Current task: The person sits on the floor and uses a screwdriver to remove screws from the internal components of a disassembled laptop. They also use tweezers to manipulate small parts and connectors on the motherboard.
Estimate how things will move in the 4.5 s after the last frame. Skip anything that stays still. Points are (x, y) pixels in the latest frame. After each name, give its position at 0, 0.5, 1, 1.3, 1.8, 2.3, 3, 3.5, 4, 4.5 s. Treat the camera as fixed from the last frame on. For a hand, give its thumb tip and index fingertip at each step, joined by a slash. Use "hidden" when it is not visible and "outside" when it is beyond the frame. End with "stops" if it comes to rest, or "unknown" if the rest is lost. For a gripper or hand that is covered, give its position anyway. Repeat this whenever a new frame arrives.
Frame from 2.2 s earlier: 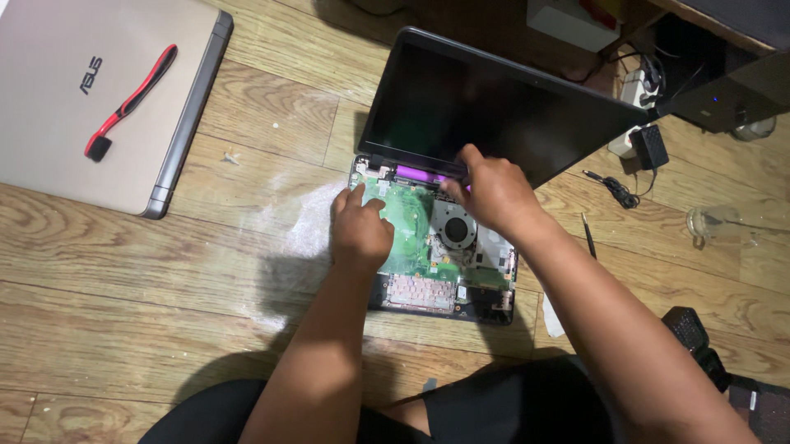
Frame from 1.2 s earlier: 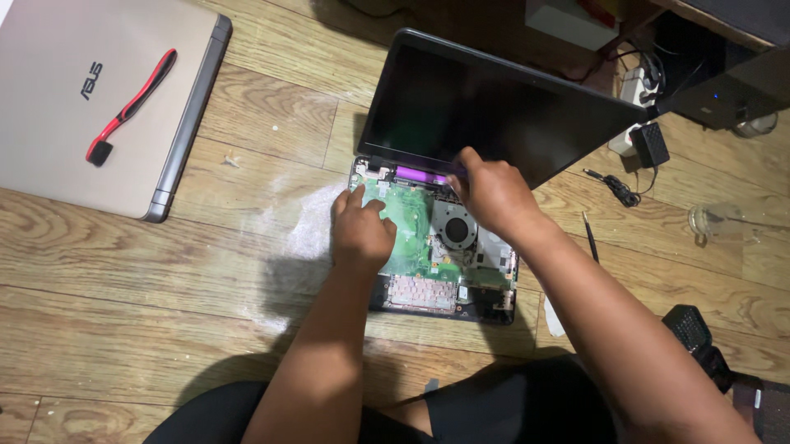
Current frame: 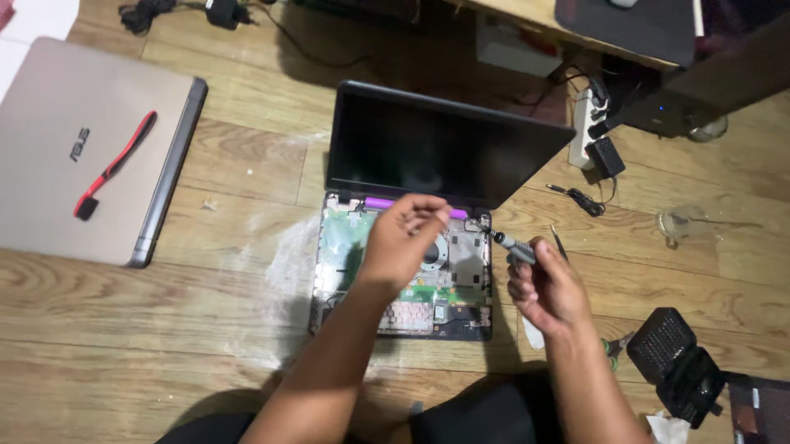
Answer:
gray precision screwdriver: (516, 248) (529, 264) (508, 266) (476, 262) (475, 262) (475, 261) (482, 253) stops
tiny laptop screw: (470, 222) (503, 243) (479, 56) outside outside outside outside outside outside outside
left hand: (446, 217)/(446, 207) (499, 249)/(504, 239) (472, 71)/(467, 66) outside outside outside outside outside outside outside
right hand: (542, 243)/(538, 257) (557, 265)/(546, 271) (535, 267)/(522, 275) (507, 259)/(493, 268) (505, 255)/(491, 263) (506, 257)/(491, 264) (515, 254)/(500, 264) (514, 256)/(504, 264) stops

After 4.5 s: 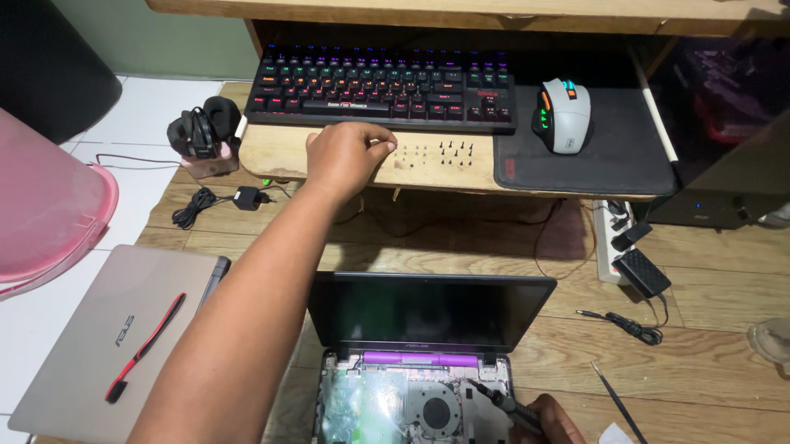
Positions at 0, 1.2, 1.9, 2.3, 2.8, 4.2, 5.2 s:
gray precision screwdriver: (509, 406) (434, 425) (361, 364) (351, 361) (350, 357) (340, 366) (340, 369)
left hand: (391, 145)/(390, 146) outside/(383, 404) (371, 414)/(355, 357) (371, 411)/(361, 357) (368, 410)/(358, 355) (359, 380)/(345, 351) (353, 390)/(343, 356)
right hand: (547, 409)/(533, 421) (430, 428)/(449, 419) (359, 370)/(371, 358) (347, 364)/(361, 354) (345, 359)/(363, 353) (351, 368)/(343, 348) (349, 369)/(345, 347)

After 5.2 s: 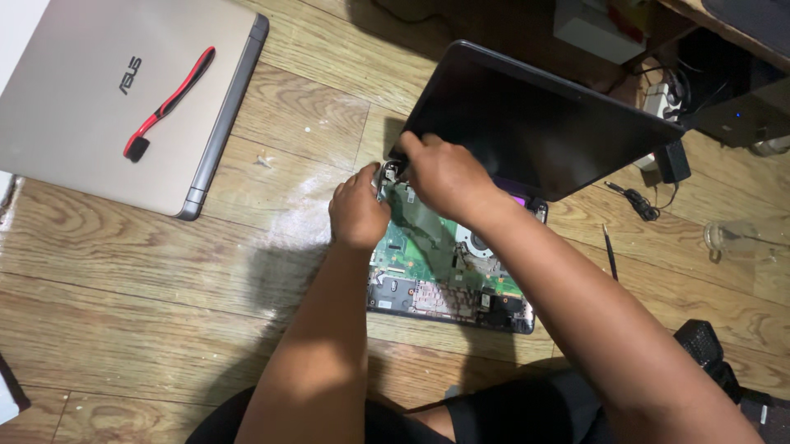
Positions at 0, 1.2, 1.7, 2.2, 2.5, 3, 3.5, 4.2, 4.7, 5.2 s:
gray precision screwdriver: (399, 170) (448, 172) (553, 230) (553, 243) (558, 248) (544, 237) (570, 228) (419, 225) (401, 224) (395, 223)
tiny laptop screw: hidden hidden (510, 186) (544, 217) (566, 98) outside outside hidden hidden hidden
left hand: (380, 201)/(377, 163) (381, 193)/(372, 163) (506, 176)/(512, 167) (535, 218)/(537, 211) (557, 66)/(552, 58) outside outside (360, 236)/(395, 210) (337, 241)/(384, 220) (338, 241)/(383, 220)
right hand: (411, 172)/(411, 149) (457, 172)/(464, 167) (586, 240)/(573, 239) (587, 254)/(577, 253) (583, 255)/(572, 249) (576, 244)/(556, 246) (600, 238)/(584, 236) (421, 230)/(433, 224) (398, 228)/(410, 218) (395, 225)/(408, 217)

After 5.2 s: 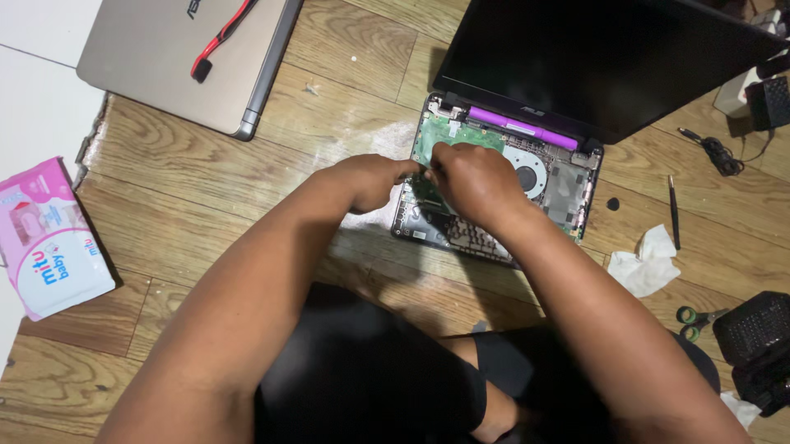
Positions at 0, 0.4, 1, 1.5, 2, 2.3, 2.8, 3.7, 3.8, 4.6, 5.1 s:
gray precision screwdriver: (428, 173) (426, 174) (417, 181) (416, 178) (416, 175) (413, 173) (410, 172) (431, 175) (430, 173) (426, 181) (426, 183)
left hand: (374, 189)/(421, 170) (376, 192)/(420, 172) (390, 186)/(407, 187) (392, 186)/(397, 188) (385, 185)/(399, 186) (385, 185)/(399, 186) (384, 184)/(399, 185) (377, 180)/(411, 178) (376, 180)/(412, 177) (375, 175)/(411, 166) (369, 177)/(410, 167)
right hand: (428, 175)/(442, 166) (426, 177)/(441, 169) (423, 181)/(430, 172) (424, 182)/(403, 170) (429, 181)/(422, 160) (430, 179)/(416, 158) (417, 185)/(418, 160) (430, 177)/(433, 151) (430, 178)/(432, 149) (426, 185)/(428, 155) (430, 189)/(428, 157)

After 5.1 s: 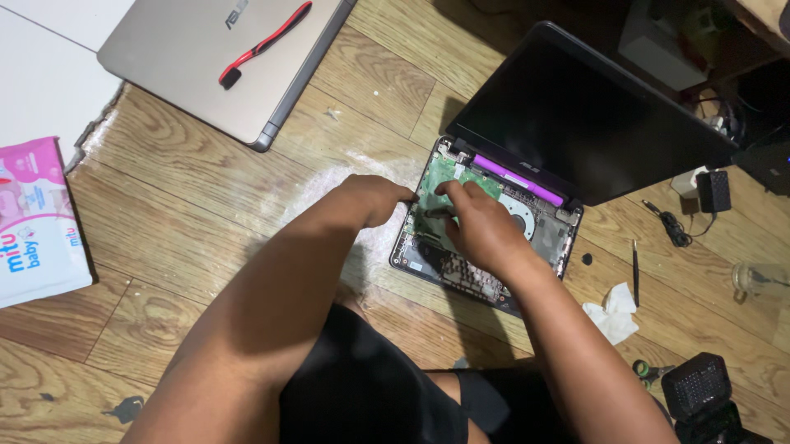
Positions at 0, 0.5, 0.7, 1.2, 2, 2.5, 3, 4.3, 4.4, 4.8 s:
gray precision screwdriver: (438, 213) (442, 210) (440, 210) (441, 210) (509, 224) (554, 229) (542, 233) (579, 224) (573, 220) (529, 212)
tiny laptop screw: hidden hidden hidden hidden (467, 206) (523, 194) (563, 196) outside outside hidden
left hand: (378, 203)/(415, 198) (382, 200)/(416, 196) (384, 199)/(417, 195) (378, 200)/(418, 194) (421, 195)/(436, 178) (534, 195)/(543, 186) (547, 181)/(551, 177) outside outside (434, 189)/(451, 141)
right hand: (442, 219)/(443, 190) (443, 217)/(448, 190) (440, 214)/(445, 187) (439, 214)/(450, 188) (531, 224)/(524, 222) (585, 246)/(569, 237) (571, 246)/(556, 239) (601, 244)/(577, 231) (594, 240)/(572, 228) (540, 218)/(538, 214)

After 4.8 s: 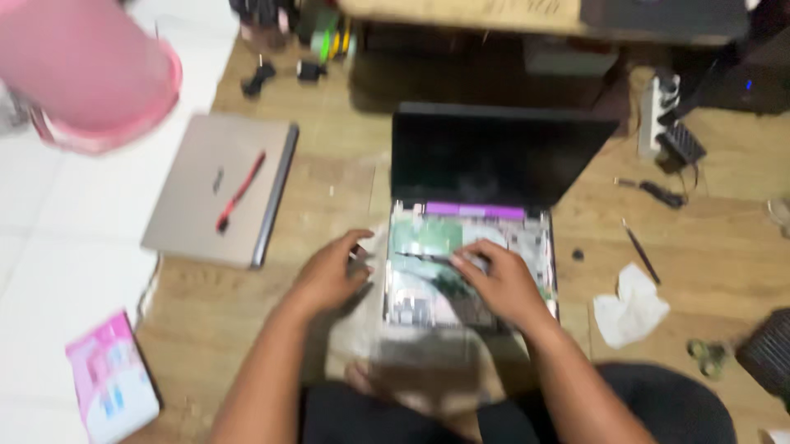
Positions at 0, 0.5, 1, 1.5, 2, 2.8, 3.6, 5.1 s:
gray precision screwdriver: (449, 260) (406, 285) (399, 287) (397, 289) (392, 288) (387, 292) (384, 304) (385, 291)
left hand: (370, 272)/(370, 232) (377, 307)/(407, 288) (380, 303)/(402, 293) (377, 310)/(395, 302) (383, 305)/(401, 295) (379, 309)/(390, 304) stops
right hand: (456, 262)/(459, 259) (402, 294)/(409, 285) (398, 291)/(408, 285) (394, 289)/(410, 286) (391, 290)/(404, 287) (400, 296)/(390, 282) (398, 300)/(393, 286) (412, 300)/(389, 281)

